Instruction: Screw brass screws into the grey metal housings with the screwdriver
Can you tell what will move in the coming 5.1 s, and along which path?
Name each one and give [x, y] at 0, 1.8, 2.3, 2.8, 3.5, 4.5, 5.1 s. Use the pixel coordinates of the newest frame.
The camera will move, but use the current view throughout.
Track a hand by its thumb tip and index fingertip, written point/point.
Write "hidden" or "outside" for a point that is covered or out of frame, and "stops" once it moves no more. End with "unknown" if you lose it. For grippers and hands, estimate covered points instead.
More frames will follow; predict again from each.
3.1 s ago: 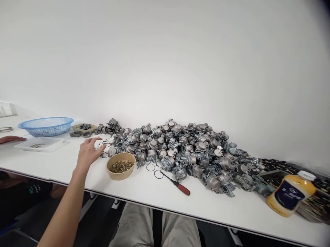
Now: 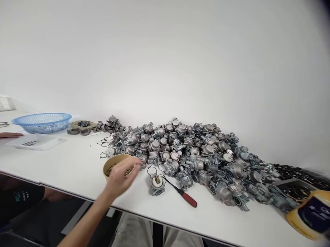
round silver metal cover: hidden [109, 126] [109, 124] [137, 180] [147, 165] [158, 159] [165, 165]
left hand: [137, 165]/[141, 162] [110, 122]/[106, 123] [113, 127]/[109, 125] [139, 192]/[136, 171] [150, 173]/[148, 159] [154, 162]/[154, 162] [158, 195]/[160, 175]

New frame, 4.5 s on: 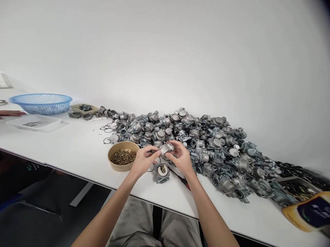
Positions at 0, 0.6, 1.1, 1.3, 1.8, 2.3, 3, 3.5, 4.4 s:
round silver metal cover: [166, 149] [172, 156] [170, 163] [168, 164] [172, 158] [172, 158] [165, 168] [165, 171] [165, 171]
left hand: [162, 152]/[161, 152] [164, 183]/[165, 164] [169, 181]/[162, 162] [169, 182]/[162, 161] [163, 176]/[162, 166] [163, 175]/[162, 166] [150, 165]/[149, 149] [128, 159]/[129, 158] [166, 160]/[163, 159]
right hand: [165, 155]/[168, 143] [170, 163]/[168, 150] [169, 173]/[162, 155] [169, 174]/[162, 155] [170, 165]/[167, 150] [170, 167]/[166, 150] [164, 172]/[158, 154] [166, 161]/[160, 154] [165, 163]/[165, 161]

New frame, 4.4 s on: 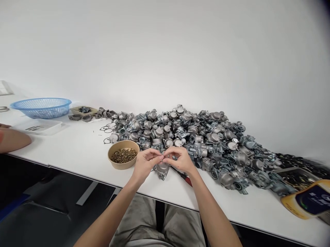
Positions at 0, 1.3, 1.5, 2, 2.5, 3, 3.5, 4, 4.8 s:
small brass screw: [162, 157] [156, 167] [156, 168] [157, 167] [157, 167] hidden hidden hidden hidden
small brass screw: [164, 157] [168, 159] [168, 161] [168, 161] [168, 162] [169, 164] [169, 166] stops
left hand: [163, 157]/[160, 156] [156, 165]/[157, 166] [157, 166]/[159, 166] [157, 167]/[161, 161] [156, 167]/[161, 165] [169, 178]/[166, 162] [167, 174]/[165, 163] [166, 172]/[165, 161] [165, 172]/[163, 161]
right hand: [163, 159]/[163, 157] [170, 160]/[169, 159] [170, 161]/[169, 160] [171, 163]/[168, 161] [172, 163]/[169, 162] [170, 165]/[170, 163] [170, 166]/[169, 165] [170, 168]/[170, 167] [171, 169]/[170, 170]

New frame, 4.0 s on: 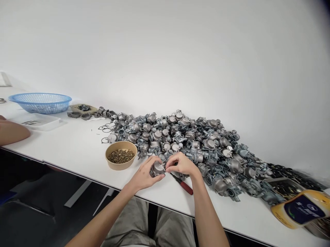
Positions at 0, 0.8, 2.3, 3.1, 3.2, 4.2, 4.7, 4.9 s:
round silver metal cover: [158, 167] [158, 168] [159, 168] [162, 173] [162, 173] [164, 176] stops
red-handled screwdriver: [180, 181] [180, 181] [180, 182] [197, 183] [196, 184] [190, 185] stops
left hand: [162, 175]/[162, 163] [161, 175]/[160, 163] [162, 179]/[161, 159] [159, 181]/[162, 166] [159, 181]/[162, 167] [159, 185]/[164, 169] stops
right hand: [166, 171]/[166, 170] [167, 172]/[166, 173] [183, 187]/[184, 180] [204, 184]/[205, 182] [203, 185]/[203, 183] [197, 185]/[196, 183] [196, 183]/[196, 180] [193, 180]/[194, 184]

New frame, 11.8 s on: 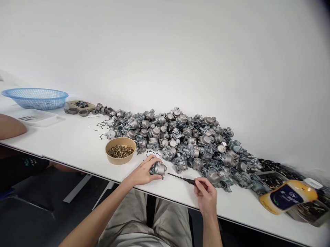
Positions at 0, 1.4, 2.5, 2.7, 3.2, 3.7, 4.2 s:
red-handled screwdriver: [190, 181] [187, 178] stops
left hand: [161, 177]/[162, 164] [160, 181]/[164, 168] [160, 181]/[162, 167] [159, 181]/[162, 167] [159, 181]/[161, 167] [159, 183]/[161, 168] [161, 185]/[161, 168]
right hand: [197, 180]/[196, 180] [192, 177]/[192, 177] stops

